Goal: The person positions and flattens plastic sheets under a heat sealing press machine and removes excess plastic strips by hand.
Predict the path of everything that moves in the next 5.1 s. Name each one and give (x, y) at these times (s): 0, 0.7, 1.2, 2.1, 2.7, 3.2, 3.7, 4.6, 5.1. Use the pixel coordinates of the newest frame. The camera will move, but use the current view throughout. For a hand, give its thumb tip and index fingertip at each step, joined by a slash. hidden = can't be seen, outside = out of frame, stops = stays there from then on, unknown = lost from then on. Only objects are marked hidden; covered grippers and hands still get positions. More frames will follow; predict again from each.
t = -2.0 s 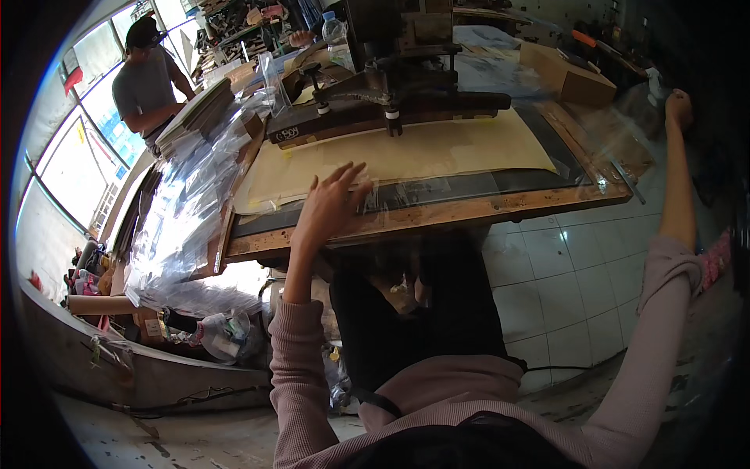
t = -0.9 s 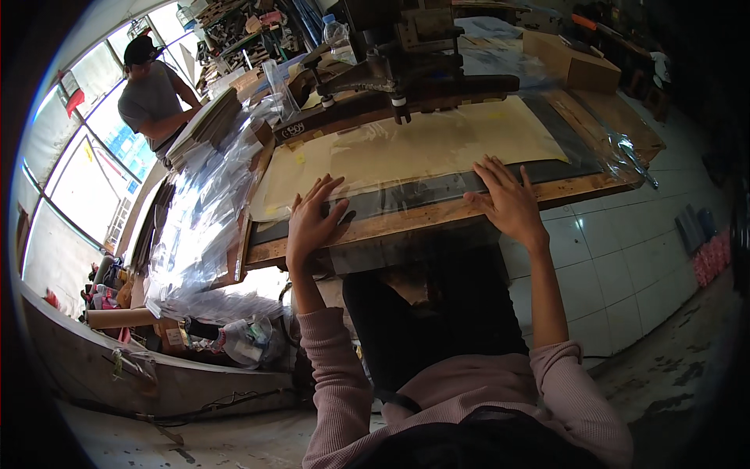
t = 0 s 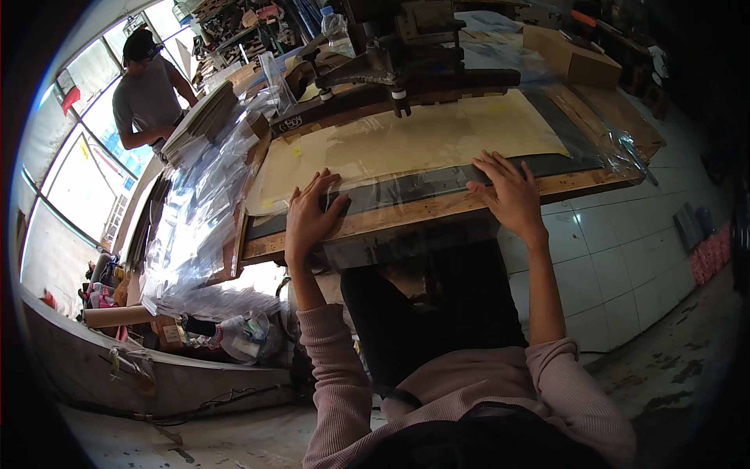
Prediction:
clear plastic sheet: (404, 185) (405, 184) (401, 184) (405, 180) (404, 180) (402, 181) (404, 180) (402, 179) (392, 197)

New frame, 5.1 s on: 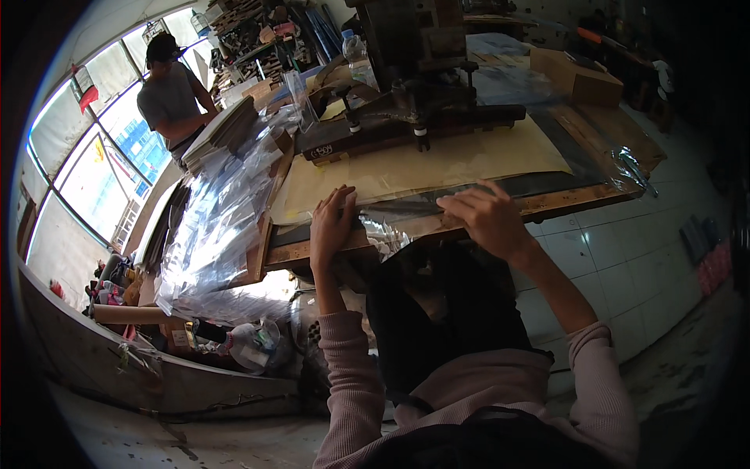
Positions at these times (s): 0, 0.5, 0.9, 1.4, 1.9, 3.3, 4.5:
clear plastic sheet: (410, 213) (433, 267) (419, 197) stops
left hand: (354, 200)/(351, 188) (352, 200)/(348, 189) (377, 193)/(372, 173) (374, 188)/(378, 169) (358, 202)/(363, 192) (396, 204)/(386, 184) (391, 205)/(381, 186)
right hand: (453, 212)/(445, 203) (503, 319)/(477, 276) (451, 173)/(454, 153) (451, 172)/(449, 156) (476, 190)/(476, 181) (452, 194)/(461, 166) (452, 194)/(462, 167)

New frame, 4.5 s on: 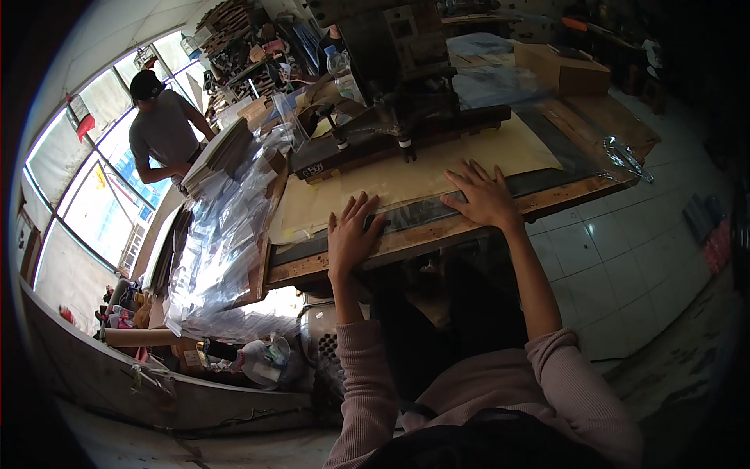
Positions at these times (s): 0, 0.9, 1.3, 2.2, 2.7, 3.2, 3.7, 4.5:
stack of translucent plastic sheets: hidden hidden hidden (271, 76) (271, 76) (271, 76) (277, 83) (211, 127)

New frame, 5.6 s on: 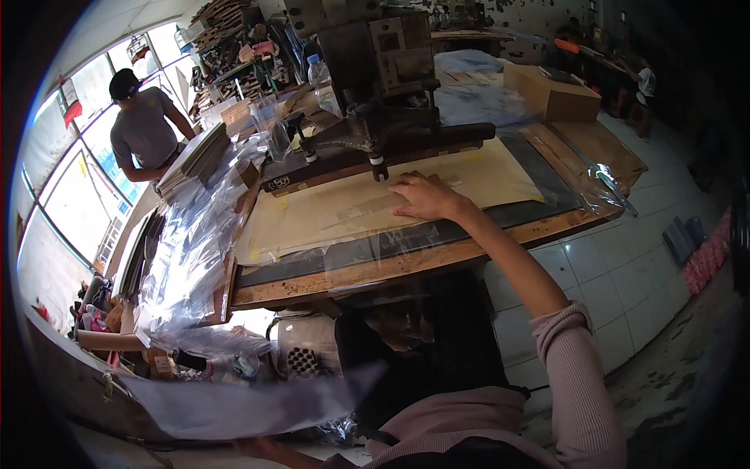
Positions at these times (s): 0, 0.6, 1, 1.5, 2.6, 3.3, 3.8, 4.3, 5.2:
clear plastic sheet: (393, 229) (559, 155) (628, 113) (555, 55) (471, 103) stops
stack of translucent plastic sheets: (252, 405) (325, 327) (348, 267) (356, 305) (374, 268) (396, 269) (428, 286) (586, 237) (695, 160)
clear plastic sheet: hidden hidden hidden hidden hidden hidden hidden (435, 272) (401, 314)
left hand: (226, 426)/(220, 423) (262, 336)/(260, 327) (260, 322)/(252, 312) (267, 335)/(254, 317) (283, 294)/(271, 274) (311, 273)/(303, 250) (332, 265)/(328, 241) (478, 241)/(479, 210) (333, 372)/(332, 366)
right hand: (390, 214)/(390, 188) (578, 146)/(572, 151) (660, 113)/(648, 100) (563, 36)/(560, 42) (500, 114)/(520, 135) (556, 212)/(558, 201) (520, 278)/(508, 273) (650, 287)/(648, 271) unknown

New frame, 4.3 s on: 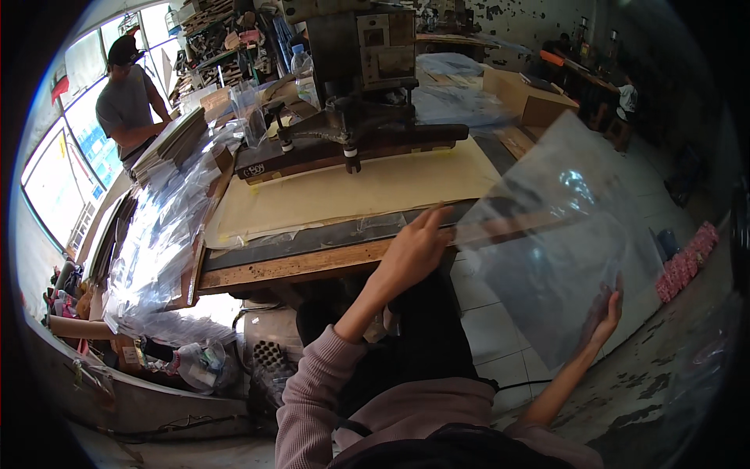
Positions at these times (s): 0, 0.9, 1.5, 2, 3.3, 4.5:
stack of translucent plastic sheets: (557, 240) (672, 174) (533, 176) stops
clear plastic sheet: (404, 264) (368, 304) (388, 306) (354, 315) (367, 300) (347, 231)
left hand: (448, 235)/(451, 205) (299, 360)/(299, 355) (330, 346)/(338, 336) (328, 343)/(385, 323) (310, 353)/(297, 326) (284, 311)/(285, 294)
right hand: (620, 290)/(618, 276) (677, 75)/(668, 72) (479, 279)/(474, 260) (418, 332)/(409, 305) (477, 265)/(479, 257) (412, 269)/(402, 248)

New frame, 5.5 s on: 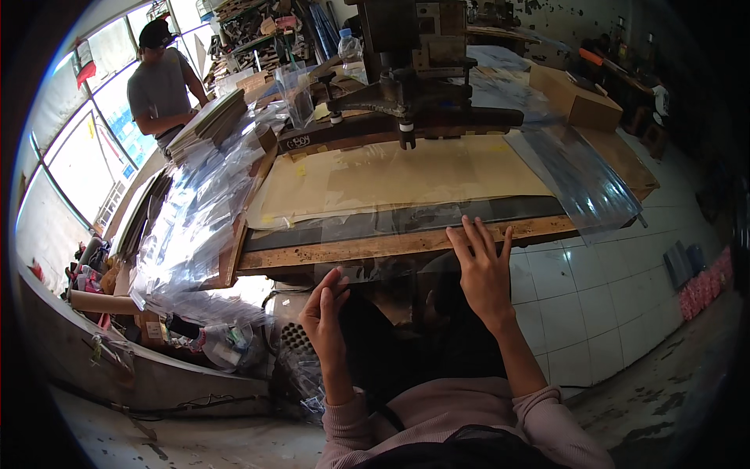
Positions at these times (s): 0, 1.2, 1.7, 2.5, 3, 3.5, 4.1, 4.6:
clear plastic sheet: (401, 213) (393, 214) (391, 214) (392, 213) (393, 217) (392, 215) (406, 213) (410, 200)
left hand: (325, 288)/(331, 271) (325, 265)/(320, 250) (326, 267)/(320, 250) (328, 270)/(321, 250) (328, 271)/(321, 253) (335, 266)/(320, 249) (336, 258)/(320, 235) (365, 182)/(364, 158)

